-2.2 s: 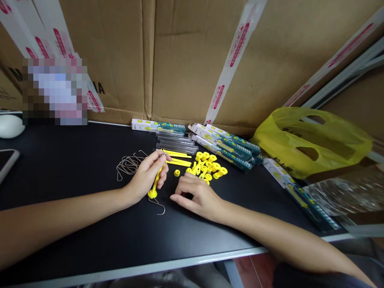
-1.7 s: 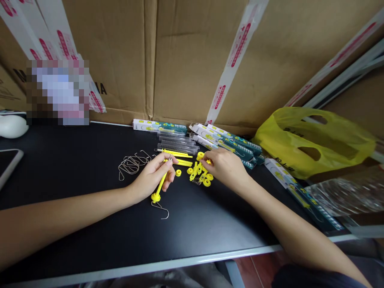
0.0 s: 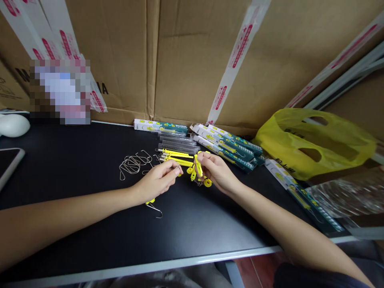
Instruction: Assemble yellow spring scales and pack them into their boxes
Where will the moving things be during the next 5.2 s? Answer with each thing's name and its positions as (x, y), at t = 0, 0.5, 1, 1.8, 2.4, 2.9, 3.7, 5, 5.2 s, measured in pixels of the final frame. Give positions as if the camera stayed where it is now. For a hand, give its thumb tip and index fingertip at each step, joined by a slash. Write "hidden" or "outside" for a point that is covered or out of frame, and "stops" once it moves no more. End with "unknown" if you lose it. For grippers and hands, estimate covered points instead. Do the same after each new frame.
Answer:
flat yellow slotted adjuster piece: (198, 167) (190, 170) (185, 200) (189, 173) (188, 174) (183, 167) (189, 170) stops
left hand: (182, 169)/(181, 175) (186, 177)/(184, 178) (184, 177)/(179, 180) (183, 171)/(178, 178) (182, 171)/(175, 176) (180, 169)/(177, 176) (180, 170)/(177, 179) (182, 172)/(173, 181) (182, 174)/(174, 184)
right hand: (196, 157)/(199, 165) (193, 163)/(193, 169) (186, 176)/(184, 178) (192, 170)/(195, 170) (184, 178)/(186, 174) (188, 171)/(186, 167) (189, 174)/(187, 169) (190, 174)/(178, 171) (190, 175)/(179, 174)

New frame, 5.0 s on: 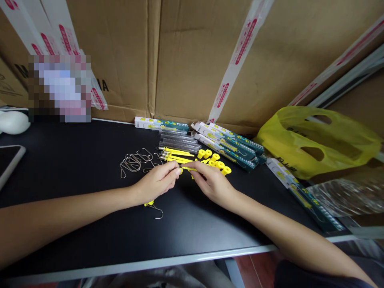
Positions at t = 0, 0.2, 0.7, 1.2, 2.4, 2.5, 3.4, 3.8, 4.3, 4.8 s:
right hand: (191, 172)/(180, 169) (191, 173)/(180, 172) (190, 173)/(182, 171) (190, 174)/(183, 171) (190, 173)/(186, 174) (190, 173)/(186, 174) (190, 176)/(183, 174) (189, 176)/(189, 177) (193, 171)/(194, 173) (191, 172)/(193, 175)

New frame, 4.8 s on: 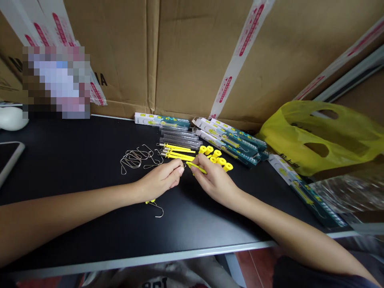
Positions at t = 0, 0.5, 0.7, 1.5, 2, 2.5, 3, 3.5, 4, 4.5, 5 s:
yellow scale rod with spring and hook: (163, 186) (163, 186) (163, 186) (163, 185) (163, 186) (163, 186) (163, 186) (164, 186) (163, 187) (164, 194) (158, 192)
flat yellow slotted adjuster piece: (196, 166) (196, 168) (196, 168) (196, 169) (197, 168) (195, 169) (195, 170) (193, 171) (187, 169) (188, 169) (190, 169)
right hand: (192, 169)/(194, 172) (192, 171)/(194, 173) (192, 171)/(195, 173) (192, 171)/(194, 174) (193, 170)/(194, 173) (192, 172)/(192, 174) (192, 172)/(191, 176) (190, 173)/(190, 175) (190, 174)/(187, 173) stops

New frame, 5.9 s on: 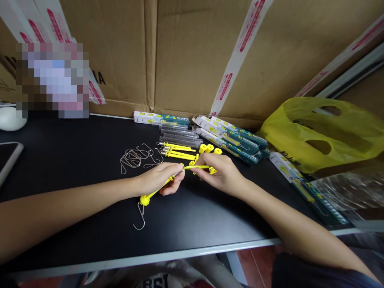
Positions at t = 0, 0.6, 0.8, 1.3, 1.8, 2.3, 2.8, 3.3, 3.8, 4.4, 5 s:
yellow scale rod with spring and hook: (160, 188) (162, 190) (166, 195) (166, 186) (166, 186) (166, 186) (166, 186) (166, 185) (161, 179) (166, 176) (172, 172)
flat yellow slotted adjuster piece: (197, 167) (192, 167) (191, 170) (182, 150) (183, 151) (183, 152) (183, 152) (182, 150) (181, 148) (186, 141) (189, 139)
clear plastic tube: hidden hidden hidden hidden (180, 135) (189, 134) (209, 117) (198, 127) (190, 136) (192, 132) (193, 134)
left hand: (185, 166)/(177, 182) (188, 168)/(180, 187) (192, 175)/(192, 186) (182, 156)/(182, 166) (182, 158)/(183, 167) (181, 158)/(181, 167) (181, 158)/(180, 168) (180, 156)/(181, 166) (171, 170)/(177, 155) (178, 163)/(180, 151) (182, 158)/(183, 151)
right hand: (192, 170)/(198, 172) (198, 164)/(189, 161) (196, 165)/(187, 163) (208, 145)/(202, 143) (190, 145)/(189, 142) (193, 137)/(194, 134) (216, 98)/(219, 107) (206, 112)/(201, 115) (197, 122)/(192, 120) (196, 119)/(193, 119) (192, 131)/(187, 134)

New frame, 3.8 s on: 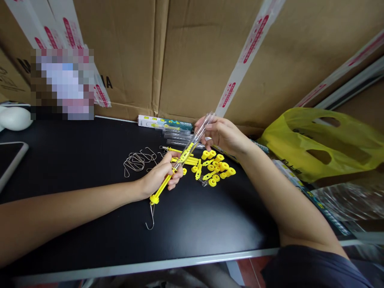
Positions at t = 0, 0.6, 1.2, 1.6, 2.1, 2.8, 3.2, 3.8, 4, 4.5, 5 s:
yellow scale rod with spring and hook: (165, 183) (169, 181) (175, 176) (180, 172) (191, 160) (200, 154) (200, 154) (201, 154) (201, 154) (199, 156) (201, 154)
flat yellow slotted adjuster piece: (186, 154) (191, 146) (194, 145) (204, 146) (217, 135) (230, 125) (231, 124) (229, 120) (228, 120) (227, 122) (240, 124)
clear plastic tube: (194, 142) (197, 138) (198, 140) (209, 141) (225, 130) (237, 121) (227, 129) (213, 140) (213, 139) (212, 141) (217, 141)
left hand: (175, 175)/(182, 160) (182, 168)/(184, 156) (186, 163)/(187, 156) (188, 165)/(189, 160) (192, 173)/(192, 162) (192, 170)/(186, 175) (194, 170)/(189, 176) (194, 172)/(187, 179) (193, 173)/(189, 180) (192, 174)/(188, 181) (190, 166)/(186, 176)
right hand: (203, 129)/(197, 126) (201, 125)/(198, 125) (198, 137)/(192, 139) (194, 159)/(192, 155) (204, 149)/(201, 145) (216, 139)/(214, 135) (206, 150)/(201, 145) (198, 163)/(192, 156) (196, 164)/(192, 157) (194, 168)/(192, 160) (197, 163)/(195, 155)

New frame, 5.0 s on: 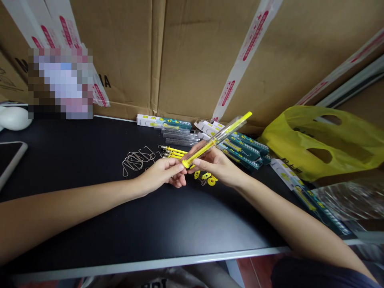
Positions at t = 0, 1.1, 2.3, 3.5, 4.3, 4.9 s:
yellow scale rod with spring and hook: (199, 153) (186, 178) (193, 165) (186, 155) (188, 158) (190, 161)
flat yellow slotted adjuster piece: (238, 123) (218, 160) (224, 137) (214, 135) (218, 143) (221, 149)
clear plastic tube: (215, 140) (203, 167) (207, 153) (199, 146) (202, 151) (203, 155)
small metal ring: hidden hidden hidden (205, 184) (232, 143) (233, 144)
left hand: (188, 166)/(184, 175) (182, 163)/(186, 164) (189, 173)/(189, 176) (180, 158)/(180, 169) (180, 160)/(180, 172) (182, 162)/(180, 175)
right hand: (194, 162)/(193, 154) (180, 189)/(178, 184) (184, 177)/(179, 170) (208, 185)/(208, 181) (233, 143)/(237, 143) (233, 142)/(235, 142)

